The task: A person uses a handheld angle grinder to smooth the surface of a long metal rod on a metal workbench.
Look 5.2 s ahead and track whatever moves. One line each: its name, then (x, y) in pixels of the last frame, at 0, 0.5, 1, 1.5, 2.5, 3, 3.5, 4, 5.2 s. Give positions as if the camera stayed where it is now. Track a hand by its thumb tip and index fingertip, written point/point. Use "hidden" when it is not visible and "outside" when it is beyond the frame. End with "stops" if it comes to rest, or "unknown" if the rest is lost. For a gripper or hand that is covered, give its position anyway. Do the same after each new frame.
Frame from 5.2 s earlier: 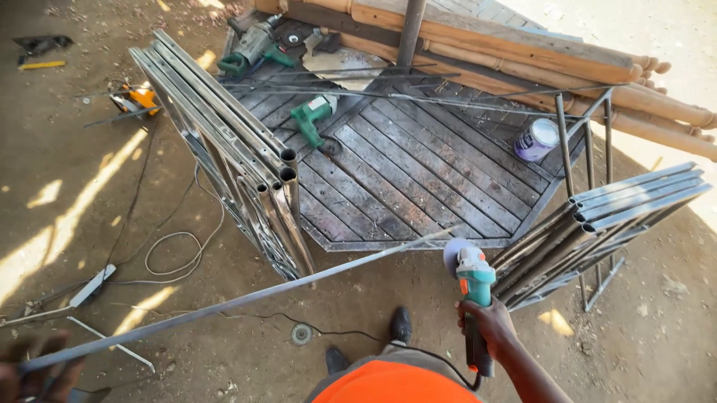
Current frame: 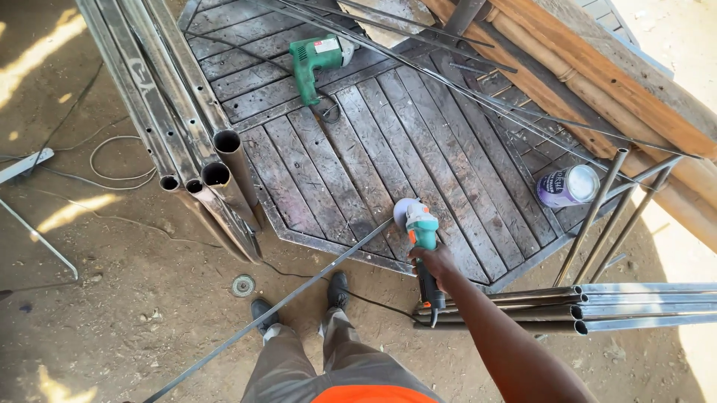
teal and orange angle grinder: (423, 246) (415, 249) (347, 302) (373, 272) (259, 335) (314, 317) (266, 331) (278, 313) (449, 241)
long flat metal rod: hidden hidden hidden (206, 344) (109, 383) (79, 388) (74, 380) (100, 371) (235, 315)
right hand: (409, 256)/(416, 251) (400, 265)/(406, 261) (346, 327)/(351, 306) (365, 296)/(381, 272) (265, 364)/(278, 325) (309, 354)/(331, 320) (265, 369)/(286, 328) (278, 346)/(299, 314) (435, 239)/(436, 245)

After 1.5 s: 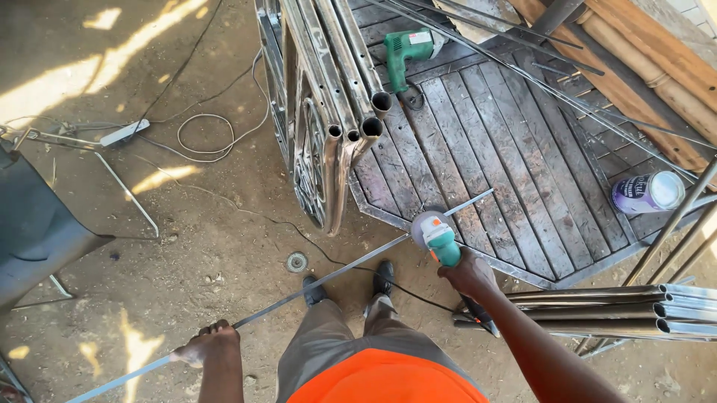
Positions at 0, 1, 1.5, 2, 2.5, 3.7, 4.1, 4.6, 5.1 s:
teal and orange angle grinder: (446, 251) (345, 292) (396, 282) (356, 287) (365, 273) (529, 226) (523, 232) (498, 243) (432, 287)
long flat metal rod: (286, 300) (215, 317) (194, 316) (194, 307) (213, 303) (312, 277) (300, 292) (236, 342) outside
left hand: (173, 361)/(193, 338) (161, 329)/(184, 325) (174, 314)/(192, 308) (172, 303)/(192, 299) (162, 308)/(184, 306) (137, 347)/(163, 342) (137, 369)/(163, 359) (139, 390)/(171, 373) outside
right hand: (438, 272)/(453, 253) (350, 317)/(361, 286) (392, 314)/(410, 287) (355, 319)/(372, 288) (365, 302)/(382, 278) (516, 223)/(513, 230) (511, 228)/(510, 237) (485, 248)/(484, 252) (418, 301)/(413, 295)

